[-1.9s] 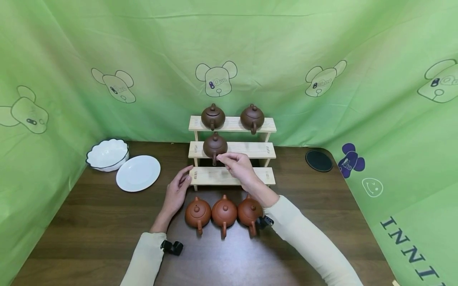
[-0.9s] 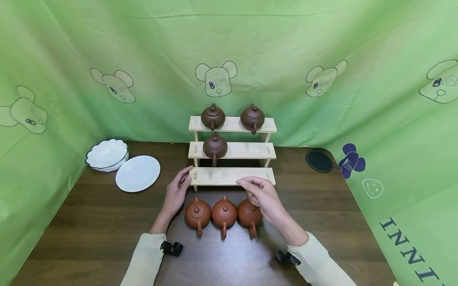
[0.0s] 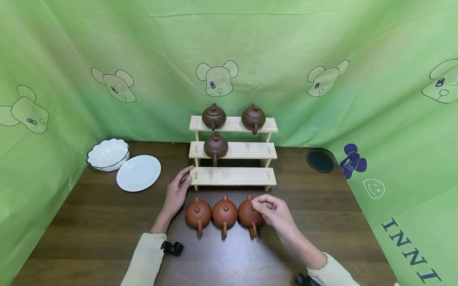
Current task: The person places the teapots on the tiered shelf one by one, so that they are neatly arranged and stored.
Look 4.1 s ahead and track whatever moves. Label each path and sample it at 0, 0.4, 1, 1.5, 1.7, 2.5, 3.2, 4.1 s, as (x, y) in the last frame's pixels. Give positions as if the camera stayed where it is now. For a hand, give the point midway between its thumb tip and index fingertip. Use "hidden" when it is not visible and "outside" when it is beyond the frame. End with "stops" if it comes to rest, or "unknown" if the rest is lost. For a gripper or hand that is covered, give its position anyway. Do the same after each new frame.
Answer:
red clay teapot: (250, 213) (250, 213) (250, 213) (250, 213) (250, 213) (251, 213) (255, 208) (259, 176)
right hand: (255, 207) (263, 212) (264, 230) (259, 233) (256, 234) (252, 235) (258, 228) (261, 195)

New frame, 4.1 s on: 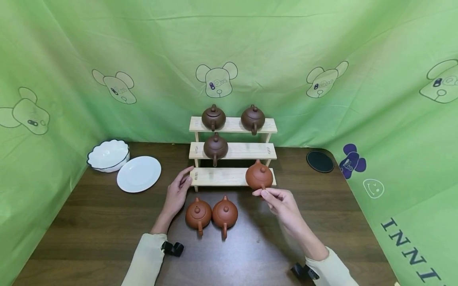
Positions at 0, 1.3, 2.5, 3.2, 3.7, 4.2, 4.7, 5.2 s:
red clay teapot: (259, 176) (257, 151) stops
right hand: (261, 195) (257, 164) (258, 160) (266, 162) (272, 168) (269, 185) (256, 203) (241, 221)

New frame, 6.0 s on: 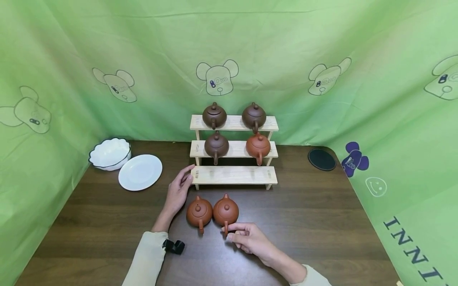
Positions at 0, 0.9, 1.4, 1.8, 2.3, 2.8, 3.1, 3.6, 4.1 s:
red clay teapot: (225, 212) (227, 211) (231, 203) (228, 192) (223, 180) (220, 175) stops
right hand: (227, 237) (230, 232) (233, 224) (230, 211) (223, 196) (219, 190) (218, 188) (218, 188) (225, 191)

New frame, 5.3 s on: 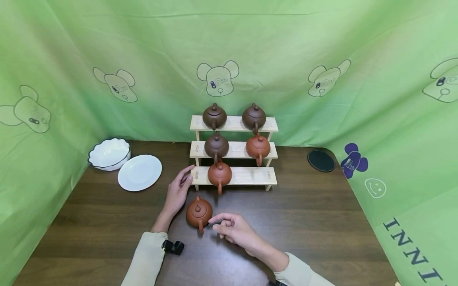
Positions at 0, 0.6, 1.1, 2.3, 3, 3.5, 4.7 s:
red clay teapot: (199, 213) (199, 213) (201, 214) (218, 215) (241, 210) (250, 193) (251, 173)
right hand: (212, 228) (204, 236) (205, 234) (227, 232) (253, 228) (257, 210) (254, 187)

